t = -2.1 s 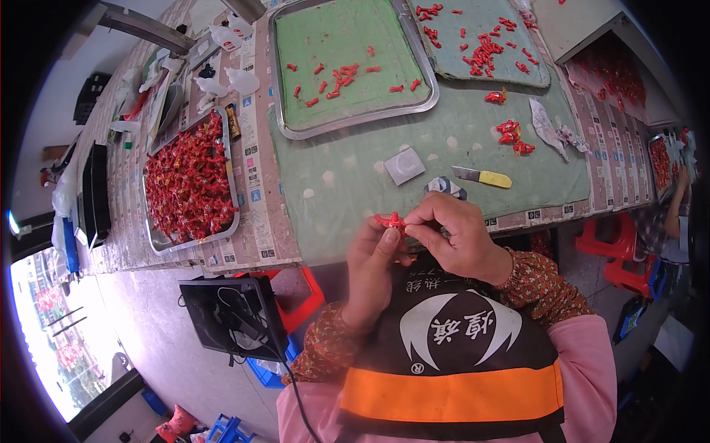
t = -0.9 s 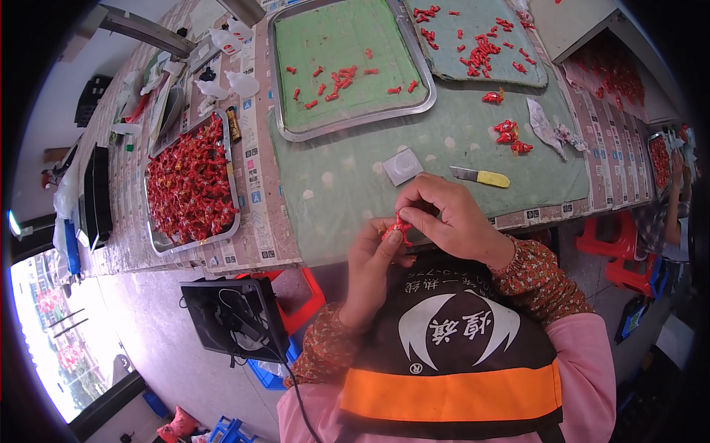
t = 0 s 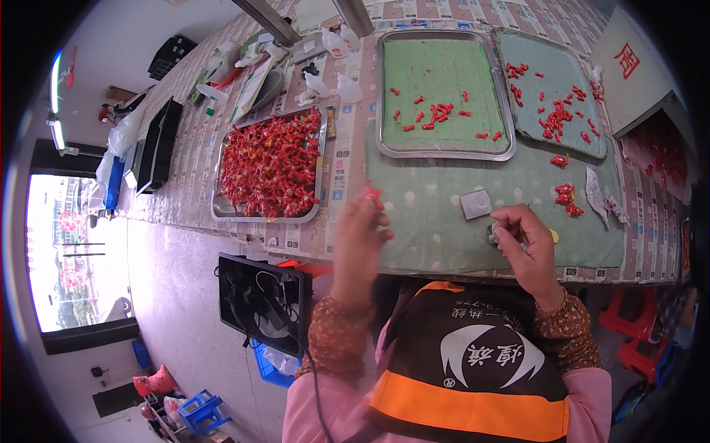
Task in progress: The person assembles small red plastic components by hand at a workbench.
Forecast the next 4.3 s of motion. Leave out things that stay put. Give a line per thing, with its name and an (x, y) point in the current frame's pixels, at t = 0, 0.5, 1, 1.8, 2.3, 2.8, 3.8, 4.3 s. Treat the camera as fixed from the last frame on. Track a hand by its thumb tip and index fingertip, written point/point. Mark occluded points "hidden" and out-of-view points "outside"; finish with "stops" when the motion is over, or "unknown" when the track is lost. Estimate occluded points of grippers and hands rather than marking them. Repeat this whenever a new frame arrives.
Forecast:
red plastic toy body: (565, 189) (565, 189) (565, 190) (498, 246) (449, 242) (443, 230) (452, 257) (452, 262)
small red plastic limb piece: hidden hidden hidden hidden hidden (517, 93) (472, 258) (474, 261)
left hand: (365, 202)/(371, 195) (249, 178)/(242, 170) (328, 205)/(326, 190) (485, 256)/(485, 238) (439, 242)/(449, 242) (441, 243)/(447, 233) (467, 264)/(468, 253) (468, 267)/(467, 256)
right hand: (501, 235)/(498, 220) (541, 227)/(541, 219) (573, 192)/(577, 185) (502, 255)/(505, 244) (534, 139)/(534, 135) (522, 103)/(527, 101) (483, 277)/(485, 269) (484, 260)/(479, 262)

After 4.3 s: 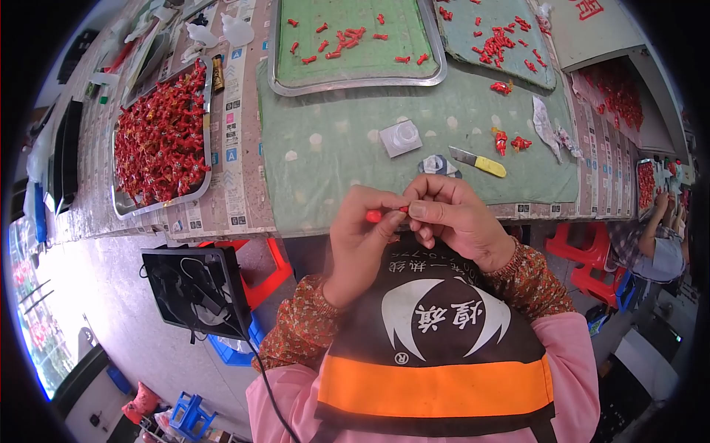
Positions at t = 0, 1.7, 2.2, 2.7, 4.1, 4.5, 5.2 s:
red plastic toy body: (376, 216) (375, 189) (378, 191) (380, 203) (386, 201) (384, 201) (384, 208)
small red plastic limb piece: (405, 208) (437, 145) (428, 172) (393, 204) (412, 130) (423, 141) (393, 209)
left hand: (398, 215)/(396, 202) (372, 195)/(376, 179) (376, 199)/(376, 183) (382, 213)/(370, 197) (384, 211)/(380, 194) (383, 211)/(376, 195) (386, 214)/(372, 206)
right hand: (418, 206)/(411, 208) (448, 138)/(443, 141) (442, 166)/(434, 171) (405, 203)/(404, 204) (425, 129)/(429, 125) (431, 143)/(433, 145) (404, 207)/(405, 208)

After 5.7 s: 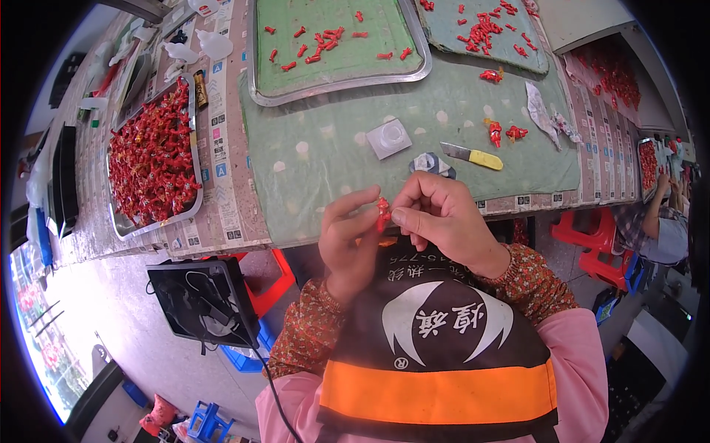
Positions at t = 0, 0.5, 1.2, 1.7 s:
red plastic toy body: (383, 216) (390, 219) (394, 222) (395, 224)
left hand: (382, 220)/(373, 215) (386, 220)/(384, 217) stops

